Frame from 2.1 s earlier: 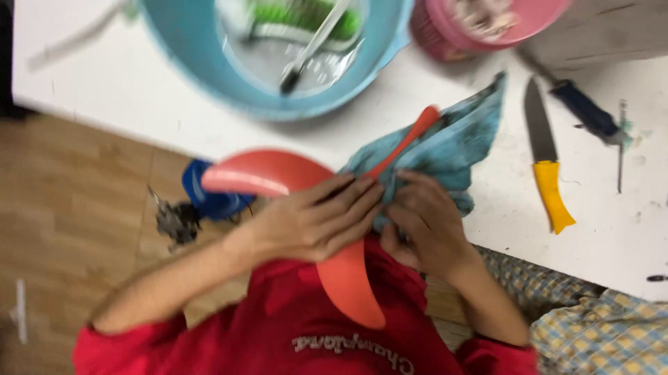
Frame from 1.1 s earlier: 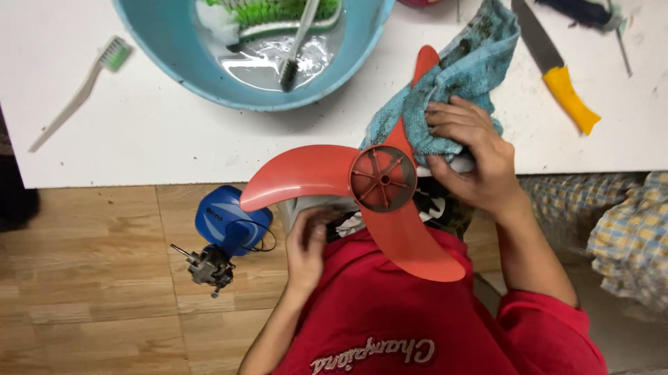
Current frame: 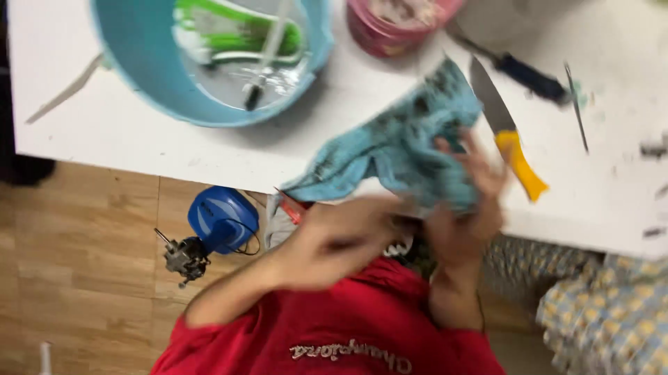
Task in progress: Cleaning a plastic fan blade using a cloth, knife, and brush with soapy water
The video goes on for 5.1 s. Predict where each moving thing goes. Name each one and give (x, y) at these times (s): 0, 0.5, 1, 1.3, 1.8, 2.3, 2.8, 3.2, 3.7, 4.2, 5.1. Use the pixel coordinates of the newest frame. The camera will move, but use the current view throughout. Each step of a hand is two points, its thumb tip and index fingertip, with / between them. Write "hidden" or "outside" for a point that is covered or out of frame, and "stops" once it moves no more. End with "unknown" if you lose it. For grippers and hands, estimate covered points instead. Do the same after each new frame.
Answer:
red three-bladed plastic fan blade: (292, 209) (307, 218) (245, 255) (198, 270) (203, 258) (271, 234) (346, 196) (336, 180) (327, 213) stops
dirty blue cloth: (407, 141) (395, 135) (381, 148) stops
white toothbrush with black bristles: (273, 44) (273, 44) (273, 44) (277, 53) (272, 60) (320, 1) (420, 82) (489, 138) (489, 245) (409, 230) (386, 234)
left hand: (371, 225)/(387, 198) (301, 232)/(286, 202) (239, 256)/(242, 245) (182, 281)/(202, 244) (166, 246)/(207, 224) (253, 224)/(289, 203) (338, 165)/(364, 159) (323, 158)/(360, 155) (311, 205)/(347, 149) (323, 195)/(351, 173) (322, 190)/(349, 175)
right hand: (443, 188)/(451, 165) (439, 162)/(452, 131) (291, 30)/(289, 16) (303, 3)/(291, 3) (270, 19)/(265, 21) (393, 19)/(367, 20) (437, 36)/(445, 59) (494, 184)/(497, 164) (509, 280)/(465, 258) (382, 263)/(378, 232) (353, 261)/(361, 244)

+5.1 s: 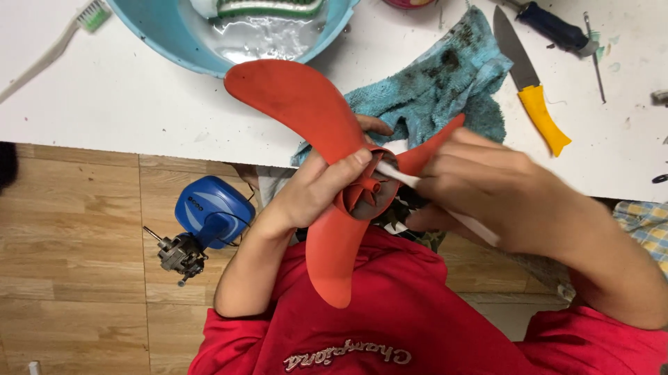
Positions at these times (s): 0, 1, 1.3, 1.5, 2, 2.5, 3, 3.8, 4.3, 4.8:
red three-bladed plastic fan blade: (368, 184) (366, 182) (355, 175) (353, 176) (351, 163) stops
white toothbrush with black bristles: (433, 196) outside (307, 18) outside (377, 41) (414, 130) (386, 136) (387, 154) (348, 116) (403, 110)
left hand: (364, 152)/(386, 136) (354, 162)/(376, 147) (332, 147)/(365, 140) (305, 144)/(361, 142) (291, 116)/(358, 130) (306, 110)/(357, 132) (309, 107)/(353, 133) (318, 109)/(360, 131) (322, 113)/(363, 147) (319, 110)/(363, 129)
right hand: (413, 223)/(419, 204) (298, 28)/outside (271, 38)/(291, 15) outside outside (374, 120)/(378, 138) (346, 119)/(349, 133) (374, 117)/(378, 145) (364, 98)/(382, 130) (388, 98)/(402, 121)

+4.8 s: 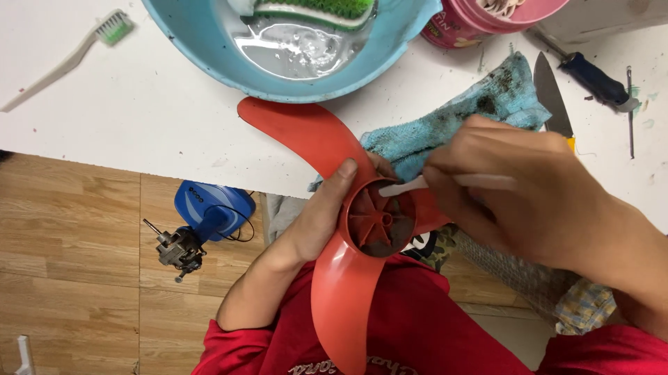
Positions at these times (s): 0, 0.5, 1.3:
white toothbrush with black bristles: (444, 181) (445, 195) (450, 208)
right hand: (429, 168)/(440, 191) (420, 186)/(427, 203) (455, 217)/(467, 233)

